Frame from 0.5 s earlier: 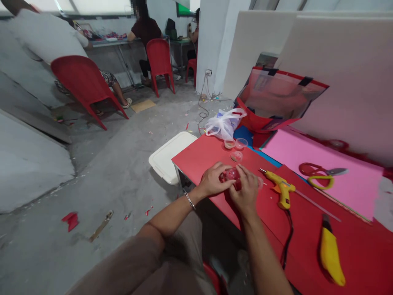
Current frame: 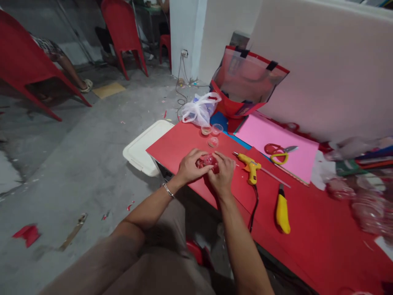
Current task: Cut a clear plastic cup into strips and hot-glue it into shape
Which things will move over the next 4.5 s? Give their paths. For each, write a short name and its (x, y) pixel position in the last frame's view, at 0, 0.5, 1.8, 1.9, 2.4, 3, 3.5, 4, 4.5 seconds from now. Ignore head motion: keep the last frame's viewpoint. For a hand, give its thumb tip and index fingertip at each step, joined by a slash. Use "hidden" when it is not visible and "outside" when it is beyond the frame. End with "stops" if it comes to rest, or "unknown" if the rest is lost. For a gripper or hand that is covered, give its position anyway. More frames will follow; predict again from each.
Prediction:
clear plastic cup piece: (213, 164) (212, 164) (213, 163) (214, 163) (218, 164) (238, 179) (251, 191) (266, 205) (266, 205)
cut clear plastic cup: (233, 165) (233, 165) (233, 165) (233, 165) (233, 165) (233, 165) (233, 165) (231, 168) (246, 171)
left hand: (211, 166)/(208, 156) (210, 167)/(207, 158) (211, 167)/(210, 155) (211, 166)/(210, 155) (211, 166)/(210, 155) (206, 159)/(203, 152) (206, 159)/(203, 150) (205, 161)/(206, 153) (250, 166)/(244, 170)
right hand: (210, 165)/(212, 155) (209, 165)/(211, 155) (210, 165)/(211, 154) (210, 165)/(211, 154) (209, 165)/(210, 154) (217, 168)/(214, 153) (230, 171)/(236, 159) (238, 170)/(233, 165) (253, 171)/(248, 167)

